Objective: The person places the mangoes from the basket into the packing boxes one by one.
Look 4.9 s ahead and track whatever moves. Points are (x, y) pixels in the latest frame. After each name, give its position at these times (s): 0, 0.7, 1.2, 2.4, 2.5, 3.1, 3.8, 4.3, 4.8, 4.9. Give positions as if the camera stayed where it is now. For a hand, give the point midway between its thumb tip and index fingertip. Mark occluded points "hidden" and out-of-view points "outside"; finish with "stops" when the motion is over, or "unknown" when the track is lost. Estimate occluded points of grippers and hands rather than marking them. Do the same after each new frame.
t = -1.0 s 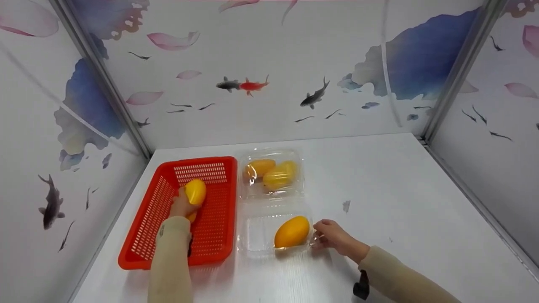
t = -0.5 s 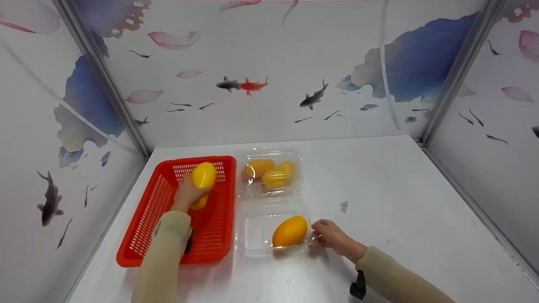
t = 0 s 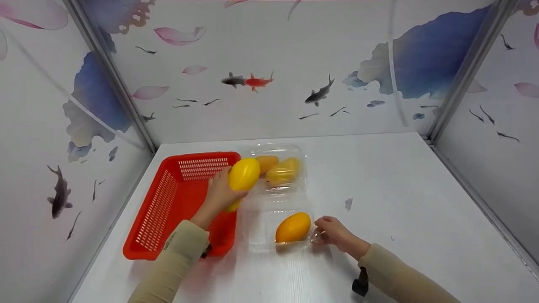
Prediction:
large yellow mango: (243, 178) (277, 209) (274, 215) (282, 217) stops
clear plastic clamshell box: (277, 228) (278, 228) (279, 227) (294, 223) (294, 224) (294, 223) (295, 222) stops
left hand: (245, 180) (276, 213) (272, 219) (276, 230) (273, 231) (272, 230) (266, 231) (257, 233) stops
right hand: (318, 224) (318, 224) (319, 224) (333, 222) (333, 220) (326, 175) (330, 178) (336, 207) (337, 222) (337, 223)

